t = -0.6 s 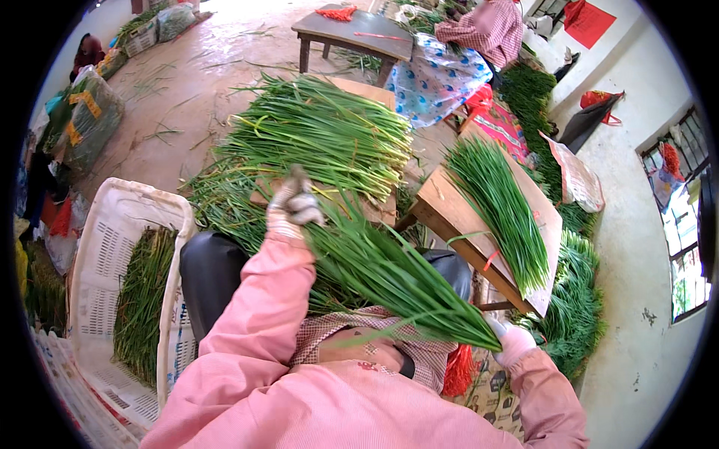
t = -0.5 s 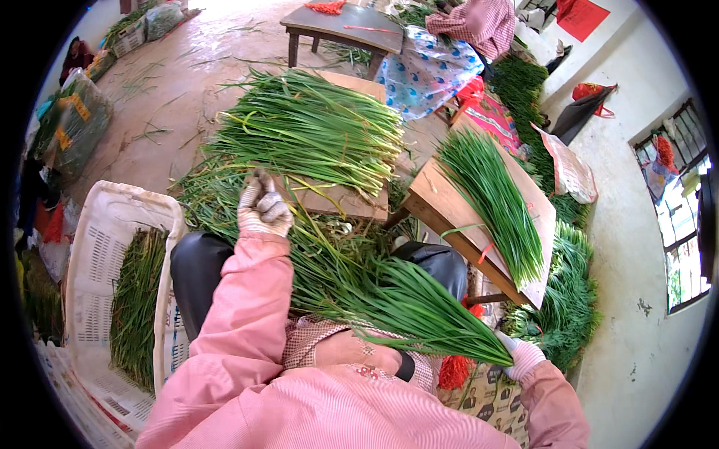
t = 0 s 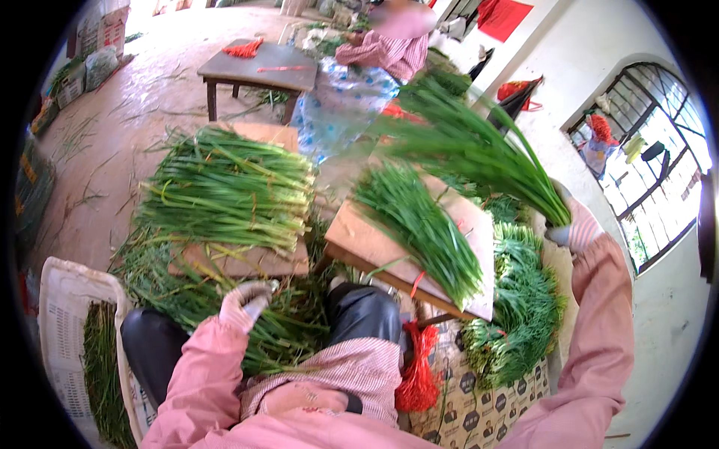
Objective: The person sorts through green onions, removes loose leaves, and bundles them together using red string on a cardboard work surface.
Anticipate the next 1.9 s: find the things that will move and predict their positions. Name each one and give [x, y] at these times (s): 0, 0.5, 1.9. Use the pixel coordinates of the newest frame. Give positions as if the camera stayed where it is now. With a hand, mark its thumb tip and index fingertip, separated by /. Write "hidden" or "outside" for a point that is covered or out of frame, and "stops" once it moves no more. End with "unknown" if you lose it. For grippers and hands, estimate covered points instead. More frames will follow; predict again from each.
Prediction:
bunch of green onions: [483, 152] [428, 237] [416, 214]
left hand: [261, 299]/[265, 290] [260, 348]/[254, 324] [261, 313]/[255, 300]
right hand: [543, 232]/[540, 181] [470, 284]/[475, 255] [361, 240]/[357, 228]

